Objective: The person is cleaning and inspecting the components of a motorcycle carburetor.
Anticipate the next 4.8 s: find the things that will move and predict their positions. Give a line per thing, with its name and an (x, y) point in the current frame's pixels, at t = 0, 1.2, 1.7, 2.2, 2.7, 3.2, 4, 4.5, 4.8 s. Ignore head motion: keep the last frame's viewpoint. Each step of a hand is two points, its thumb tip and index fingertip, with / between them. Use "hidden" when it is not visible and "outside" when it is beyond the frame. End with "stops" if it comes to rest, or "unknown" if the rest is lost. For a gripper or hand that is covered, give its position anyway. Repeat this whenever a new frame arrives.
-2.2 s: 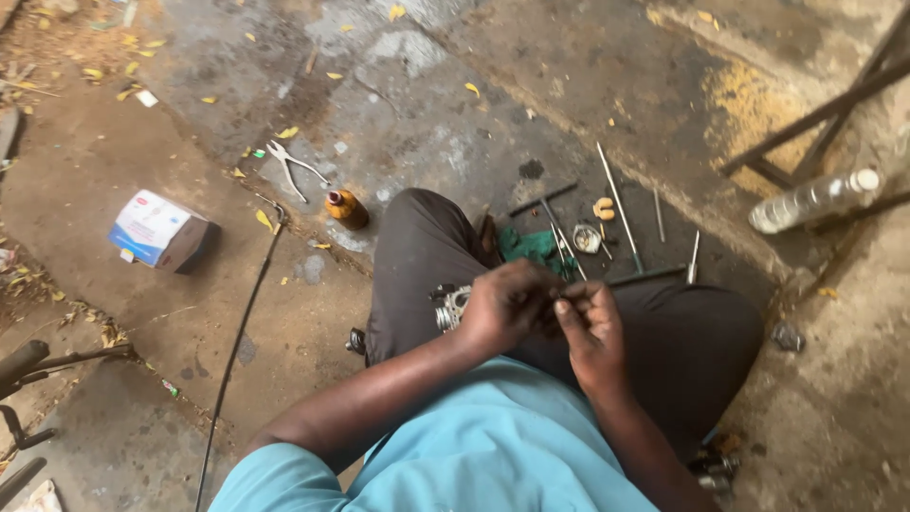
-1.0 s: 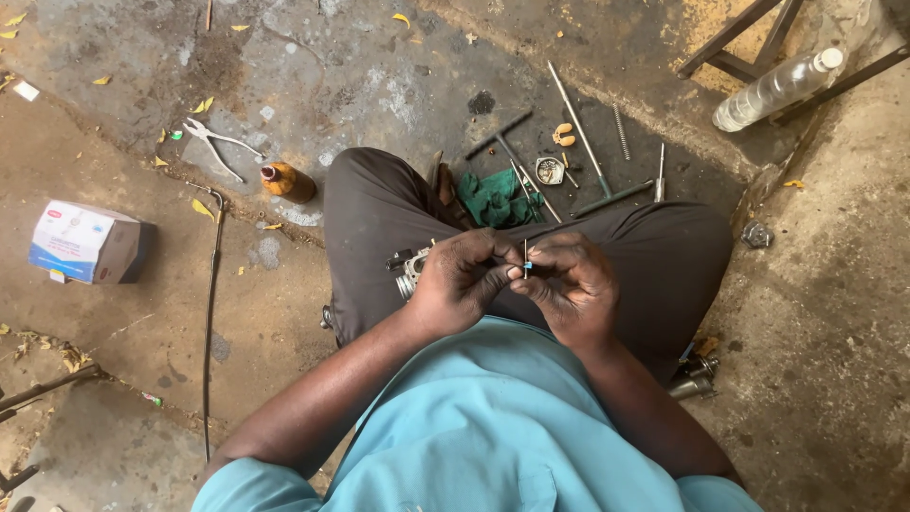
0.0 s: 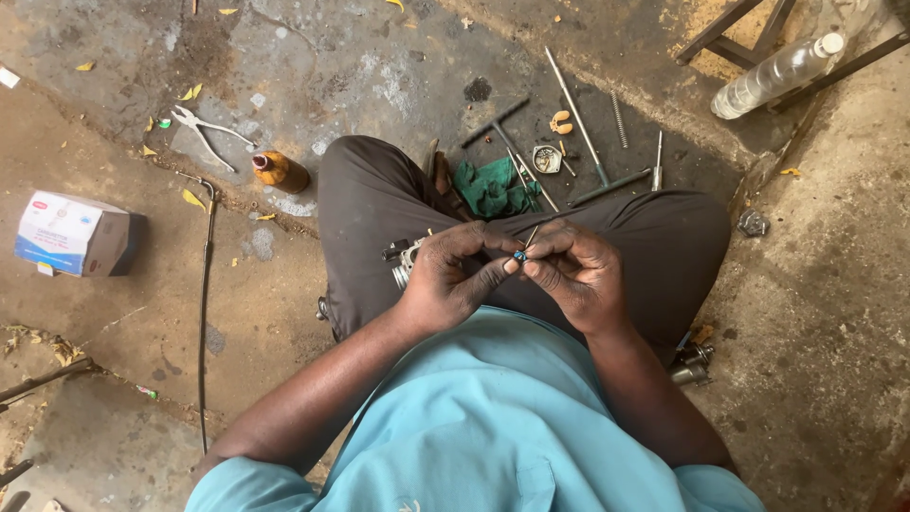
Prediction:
thin metal jet needle: (529, 242) (541, 261) (534, 249) (531, 244) (531, 231) (537, 232) (569, 226) (573, 223) (555, 205)
left hand: (514, 266)/(518, 250) (530, 281)/(521, 272) (528, 274)/(515, 264) (528, 268)/(518, 260) (521, 253)/(515, 244) (526, 253)/(527, 243) (552, 233)/(559, 229) (561, 240)/(562, 232) (538, 215)/(542, 213)
right hand: (527, 265)/(533, 255) (525, 283)/(541, 272) (526, 277)/(541, 268) (533, 274)/(537, 261) (528, 256)/(532, 247) (530, 253)/(536, 245) (564, 234)/(578, 227) (558, 241)/(571, 235) (549, 242)/(556, 242)

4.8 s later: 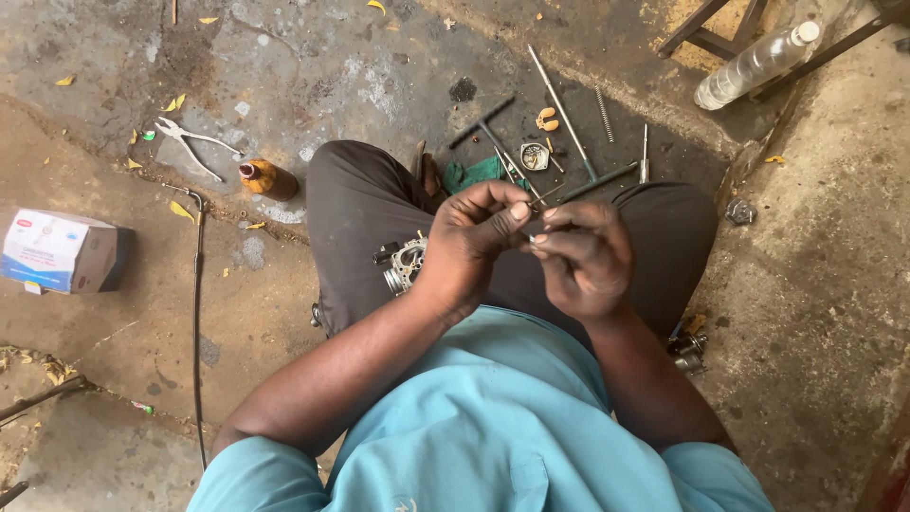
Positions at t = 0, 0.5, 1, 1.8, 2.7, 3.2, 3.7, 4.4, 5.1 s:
thin metal jet needle: (540, 199) (541, 204) (531, 207) (505, 213) (425, 204) (423, 187) (447, 195) (489, 236) (504, 250)
silver carburetor body: (407, 263) (407, 263) (407, 263) (407, 263) (407, 263) (407, 263) (407, 263) (407, 263) (439, 258)
left hand: (523, 209)/(528, 207) (521, 222)/(529, 215) (519, 227)/(524, 223) (497, 229)/(497, 231) (421, 210)/(417, 209) (415, 201)/(409, 201) (440, 210)/(442, 171) (487, 253)/(483, 194) (475, 245)/(464, 234)
right hand: (536, 236)/(542, 236) (530, 232)/(548, 215) (529, 230)/(537, 221) (526, 233)/(534, 227) (657, 369)/(653, 368) (665, 366)/(662, 363) (684, 321)/(675, 311) (494, 279)/(503, 242) (513, 258)/(514, 247)

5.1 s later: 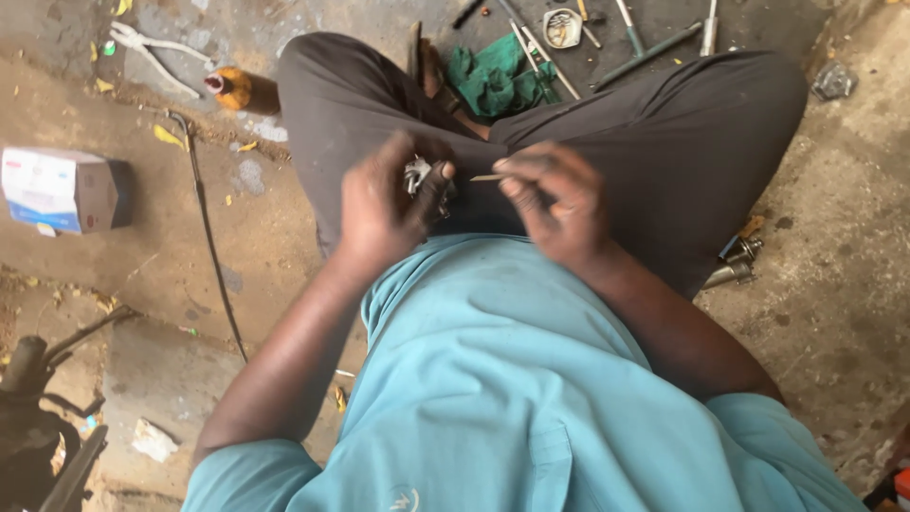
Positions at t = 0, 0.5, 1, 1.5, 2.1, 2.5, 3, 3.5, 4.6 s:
thin metal jet needle: (488, 178) (519, 166) (552, 158) (739, 80) outside outside outside outside hidden
silver carburetor body: (425, 186) (406, 185) (378, 149) (60, 116) (436, 11) outside outside outside (503, 99)
left hand: (454, 174)/(441, 160) (412, 229)/(374, 164) (362, 171)/(349, 129) outside/(2, 69) outside outside outside outside (488, 108)/(486, 57)
right hand: (499, 187)/(499, 174) (527, 171)/(520, 154) (566, 157)/(579, 137) (774, 61)/(808, 35) outside outside outside outside unknown

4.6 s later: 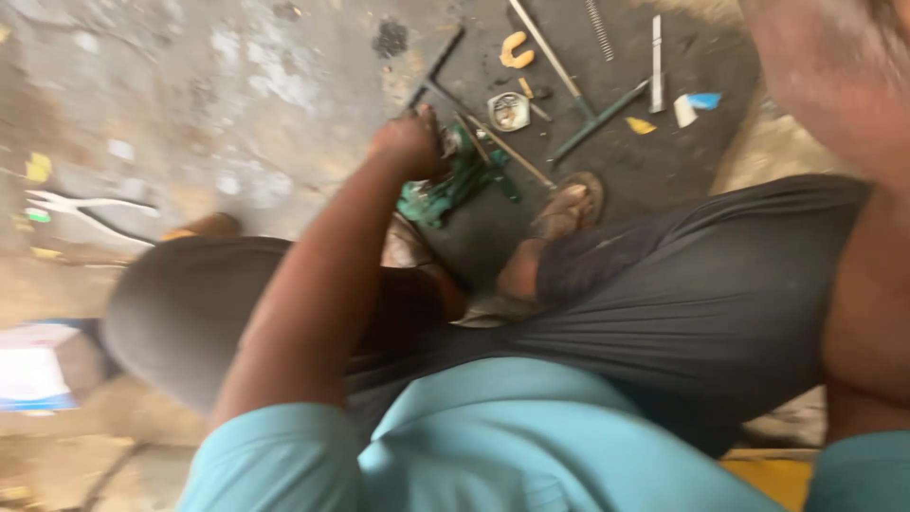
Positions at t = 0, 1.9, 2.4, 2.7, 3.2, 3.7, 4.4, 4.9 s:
thin metal jet needle: hidden hidden hidden hidden (682, 83) (635, 90) (587, 98) (593, 98)
silver carburetor body: (449, 148) hidden hidden hidden (425, 168) stops
round black diaphragm slide: (317, 363) (317, 363) (327, 317) (201, 302) (392, 8) (651, 67) (616, 48) (616, 51)
left hand: (440, 183)/(423, 127) (218, 291)/(221, 289) (351, 305)/(331, 312) (229, 270)/(221, 267) (384, 79)/outside (594, 117)/(632, 35) (575, 89)/(595, 15) (581, 107)/(599, 19)

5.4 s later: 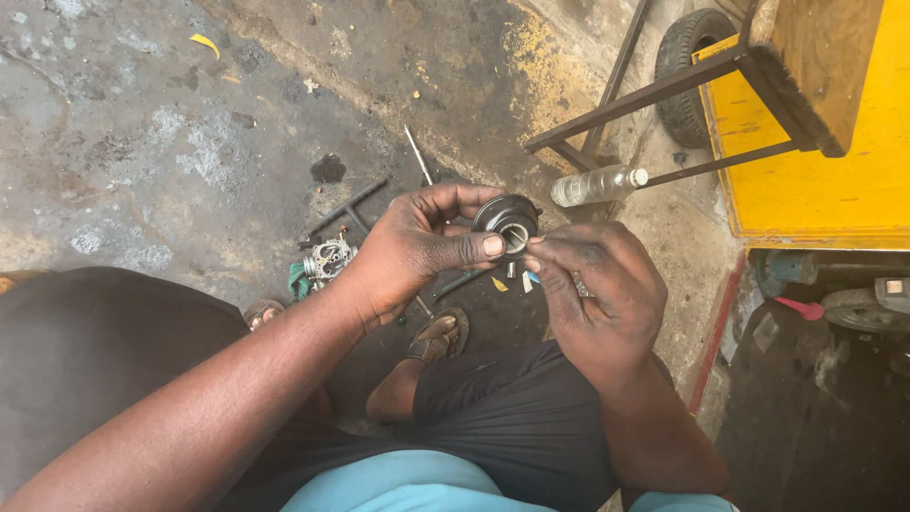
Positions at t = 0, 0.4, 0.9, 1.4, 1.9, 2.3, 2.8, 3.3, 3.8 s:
round black diaphragm slide: (506, 226) (510, 234) (504, 236) (491, 239) (493, 240) stops
left hand: (494, 245)/(502, 201) (497, 254)/(503, 202) (494, 259)/(497, 204) (486, 251)/(483, 209) (482, 240)/(477, 205) stops
right hand: (529, 255)/(541, 239) (524, 265)/(535, 245) (514, 269)/(522, 250) (496, 279)/(498, 257) (501, 266)/(501, 246) (498, 266)/(499, 245) (499, 266)/(498, 247) (503, 265)/(506, 244) (502, 265)/(506, 245)

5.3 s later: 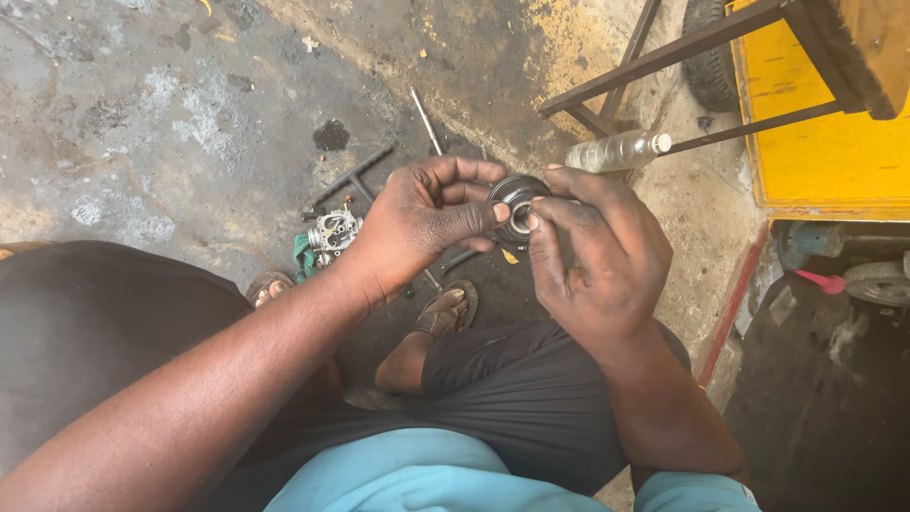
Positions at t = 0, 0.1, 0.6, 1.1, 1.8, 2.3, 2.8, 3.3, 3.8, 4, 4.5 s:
round black diaphragm slide: (519, 210) (517, 214) (512, 228) stops
left hand: (498, 211)/(504, 175) (501, 215)/(506, 192) (505, 227)/(494, 219) (507, 231)/(497, 216) (509, 229)/(495, 216) (512, 231)/(497, 217) (511, 230)/(500, 215) (513, 231)/(500, 213) (513, 230)/(496, 212) (513, 231)/(497, 213) (504, 229)/(498, 212)
right hand: (533, 214)/(543, 202) (534, 212)/(544, 201) (536, 242)/(529, 228) (529, 229)/(543, 225) (529, 244)/(542, 239) (534, 245)/(541, 232) (540, 244)/(544, 235) (537, 244)/(546, 236) (536, 249)/(544, 243) (532, 243)/(545, 238) (530, 236)/(545, 220)

